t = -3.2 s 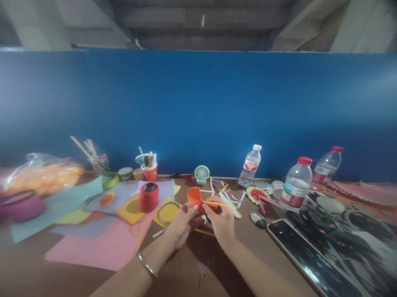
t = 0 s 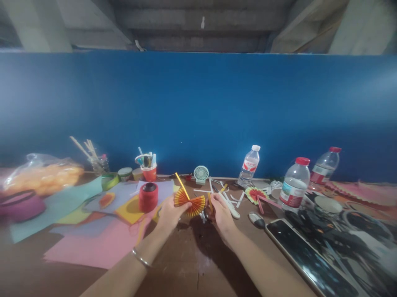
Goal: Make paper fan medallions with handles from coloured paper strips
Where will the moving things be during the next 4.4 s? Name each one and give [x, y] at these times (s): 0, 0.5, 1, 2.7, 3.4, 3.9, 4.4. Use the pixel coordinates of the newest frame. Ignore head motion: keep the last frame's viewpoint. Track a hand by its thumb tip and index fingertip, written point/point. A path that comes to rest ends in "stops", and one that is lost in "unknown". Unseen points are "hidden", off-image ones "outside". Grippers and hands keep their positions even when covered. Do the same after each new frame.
right hand: [210, 196]/[210, 202] [211, 197]/[211, 194] [212, 196]/[209, 192] [204, 207]/[196, 203] stops

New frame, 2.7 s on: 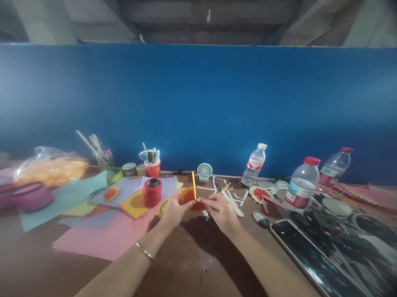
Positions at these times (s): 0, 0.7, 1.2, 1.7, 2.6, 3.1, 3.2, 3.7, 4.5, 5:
right hand: [208, 204]/[200, 200] [207, 204]/[199, 200] [205, 205]/[198, 200] [205, 206]/[198, 200] [204, 206]/[201, 204] [206, 206]/[201, 203] [206, 205]/[201, 203] [204, 207]/[200, 203] [201, 213]/[200, 206] [202, 210]/[199, 211]

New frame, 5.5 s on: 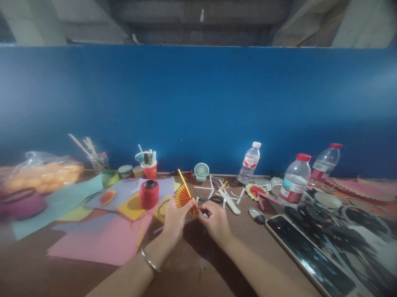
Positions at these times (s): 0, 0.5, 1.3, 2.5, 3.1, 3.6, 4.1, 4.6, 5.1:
orange and yellow pleated paper fan with handles: [185, 198] [191, 200] [195, 199] [202, 204] [200, 205] [200, 205] [201, 205] [201, 207] [201, 203]
left hand: [193, 201]/[188, 197] [199, 206]/[197, 201] [201, 209]/[197, 199] [201, 215]/[198, 195] [196, 211]/[198, 200] [199, 212]/[201, 208] [199, 211]/[202, 212] [200, 211]/[201, 214] [199, 210]/[201, 201]
right hand: [199, 210]/[199, 215] [197, 209]/[200, 213] [199, 213]/[203, 192] [203, 205]/[201, 201] [201, 210]/[200, 202] [201, 208]/[200, 201] [201, 208]/[200, 202] [201, 209]/[201, 207] [204, 205]/[205, 191]

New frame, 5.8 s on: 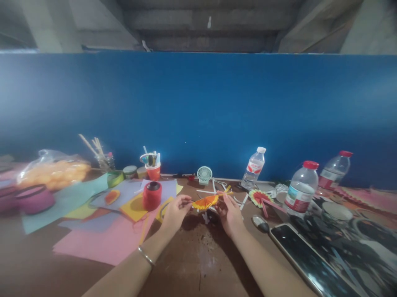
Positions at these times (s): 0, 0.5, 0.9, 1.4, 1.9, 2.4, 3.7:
orange and yellow pleated paper fan with handles: [205, 202] [199, 188] [197, 185] [192, 188] [189, 193] [189, 192] [189, 199]
left hand: [192, 204]/[191, 200] [187, 197]/[186, 199] [189, 197]/[188, 202] [198, 205]/[197, 203] stops
right hand: [224, 195]/[221, 193] [217, 198]/[215, 197] [209, 206]/[206, 203] [199, 216]/[196, 210] [203, 214]/[197, 212] [205, 214]/[198, 210] [209, 209]/[208, 214]

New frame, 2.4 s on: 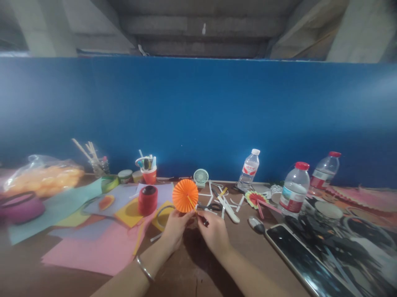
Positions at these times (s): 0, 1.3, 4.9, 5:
orange and yellow pleated paper fan with handles: [185, 196] [185, 203] [180, 177] [173, 172]
right hand: [201, 217]/[194, 214] [206, 213]/[204, 218] [197, 178]/[195, 179] [197, 187]/[196, 186]

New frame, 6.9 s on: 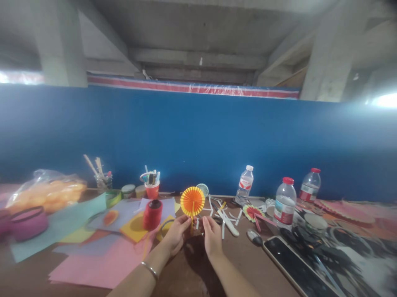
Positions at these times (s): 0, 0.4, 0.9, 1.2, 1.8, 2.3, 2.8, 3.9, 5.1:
orange and yellow pleated paper fan with handles: [192, 201] [196, 205] [197, 205] [199, 205] [202, 203] [203, 204] [202, 205] [193, 198] [200, 200]
left hand: [194, 220]/[195, 219] [197, 223]/[199, 223] [193, 220]/[191, 211] [196, 227]/[194, 218] [186, 218]/[187, 218] [185, 216]/[186, 218] [185, 217]/[186, 219] [191, 218]/[188, 218] [197, 217]/[195, 219]
right hand: [205, 218]/[200, 226] [199, 220]/[197, 219] [201, 218]/[200, 220] [202, 217]/[201, 221] [215, 212]/[217, 212] [219, 210]/[221, 211] [224, 209]/[223, 209] [195, 224]/[190, 218] [197, 214]/[194, 219]

